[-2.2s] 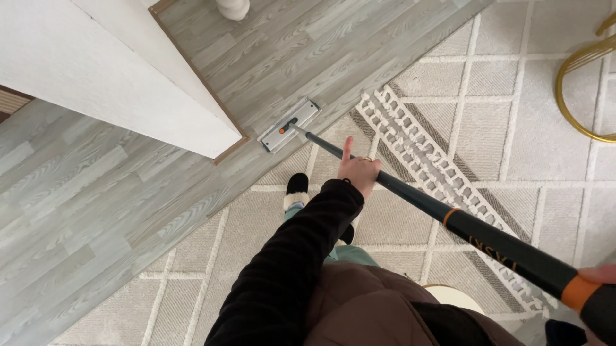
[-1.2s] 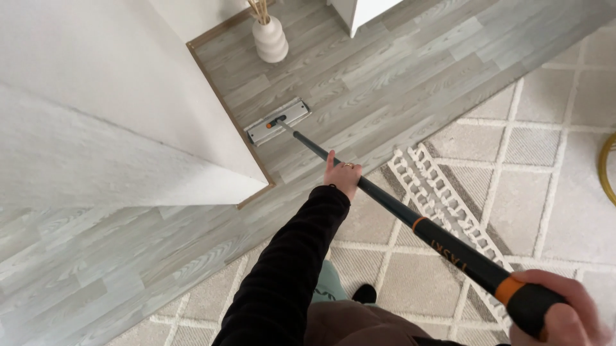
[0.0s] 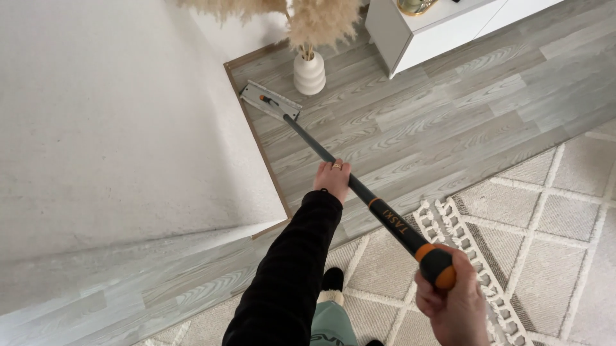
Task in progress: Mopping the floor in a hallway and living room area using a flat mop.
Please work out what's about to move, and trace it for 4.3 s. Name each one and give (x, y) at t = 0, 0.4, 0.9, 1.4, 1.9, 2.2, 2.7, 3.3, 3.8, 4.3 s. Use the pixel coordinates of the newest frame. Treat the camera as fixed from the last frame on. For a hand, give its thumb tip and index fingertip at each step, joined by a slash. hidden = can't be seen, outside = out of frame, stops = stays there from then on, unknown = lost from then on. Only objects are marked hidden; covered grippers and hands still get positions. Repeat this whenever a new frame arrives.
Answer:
flat mop with dark grey and orange handle: (326, 157) (308, 143) (299, 150) (311, 147) (319, 155) (323, 166) (333, 191) (355, 215) (395, 218) (428, 224)
left hand: (345, 179)/(345, 171) (328, 165)/(329, 168) (311, 174)/(314, 176) (323, 177)/(324, 179) (330, 184)/(330, 190) (329, 192)/(335, 192) (341, 209)/(346, 204) (362, 226)/(365, 222) (395, 231)/(399, 225) (425, 233)/(428, 231)
right hand: (456, 251)/(434, 252) (417, 227)/(394, 234) (361, 235)/(346, 236) (373, 240)/(350, 238) (378, 260)/(353, 256) (381, 280)/(360, 274) (405, 310)/(384, 302) (462, 329)/(438, 322) (518, 342)/(486, 334) outside

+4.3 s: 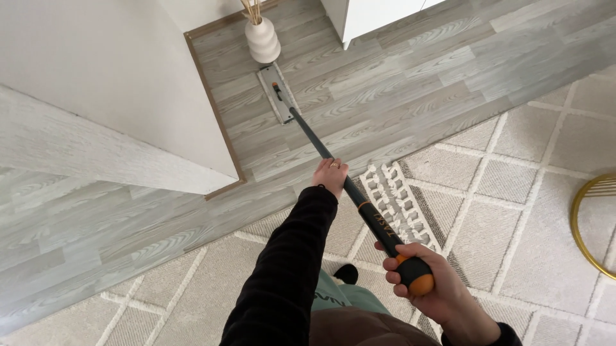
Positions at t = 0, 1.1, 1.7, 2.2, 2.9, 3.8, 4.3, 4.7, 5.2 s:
flat mop with dark grey and orange handle: (324, 153) (293, 189) (325, 182) (351, 138) (360, 92) (355, 49) (376, 2) outside outside
left hand: (339, 174)/(343, 172) (314, 203)/(317, 201) (345, 198)/(347, 195) (361, 168)/(366, 162) (368, 131)/(374, 123) (366, 101)/(364, 80) (380, 70)/(377, 62) (414, 10)/(403, 23) (423, 39)/(392, 20)
right hand: (398, 248)/(376, 247) (384, 276)/(362, 278) (434, 275)/(402, 277) (440, 228)/(424, 234) (435, 155)/(423, 160) (404, 88)/(410, 95) (405, 38)/(416, 55) outside/(418, 11) outside/(395, 3)

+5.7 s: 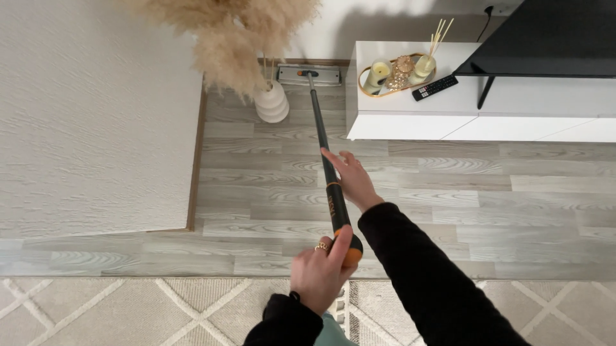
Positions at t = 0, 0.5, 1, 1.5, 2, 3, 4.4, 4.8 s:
flat mop with dark grey and orange handle: (326, 159) (324, 185) (319, 217) (290, 254) (235, 313) outside outside outside
left hand: (355, 258)/(346, 229) (338, 290)/(339, 262) (332, 339)/(324, 308) outside outside outside outside outside
right hand: (336, 179)/(325, 152) (324, 181)/(316, 172) (320, 208)/(313, 199) (297, 233)/(296, 229) (251, 261)/(262, 260) (183, 314)/(196, 317) (281, 336)/(278, 331) (342, 343)/(340, 336)

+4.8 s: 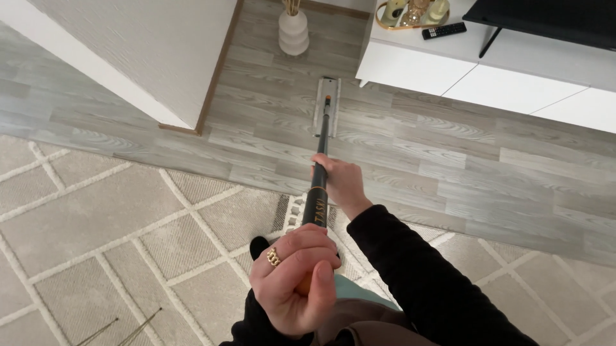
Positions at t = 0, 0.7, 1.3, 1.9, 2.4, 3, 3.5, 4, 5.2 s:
flat mop with dark grey and orange handle: (319, 179) (283, 217) (128, 226) (131, 249) (205, 275) (310, 311) (309, 318) (191, 303) (122, 270)
left hand: (322, 259)/(335, 267) outside outside unknown
right hand: (314, 169)/(313, 165) (290, 197)/(295, 200) (170, 205)/(172, 208) (125, 230)/(130, 230) (213, 266)/(203, 258) (303, 270)/(305, 267) (311, 272)/(316, 276) (214, 262)/(218, 268) (145, 246)/(142, 242)

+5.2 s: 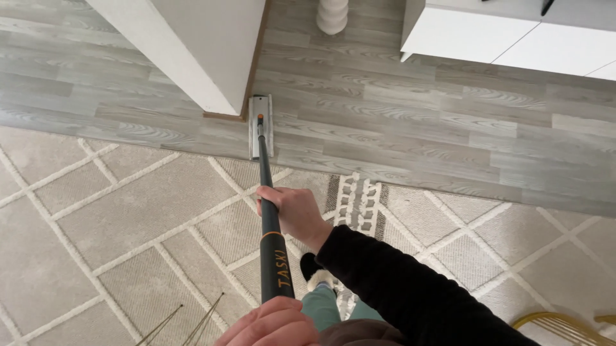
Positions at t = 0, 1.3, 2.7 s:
flat mop with dark grey and orange handle: (269, 215) (485, 166) (249, 81)
left hand: (294, 329)/(310, 335) outside/(605, 261) (234, 86)/(265, 118)
right hand: (263, 203)/(261, 199) (433, 162)/(433, 159) (253, 103)/(251, 102)

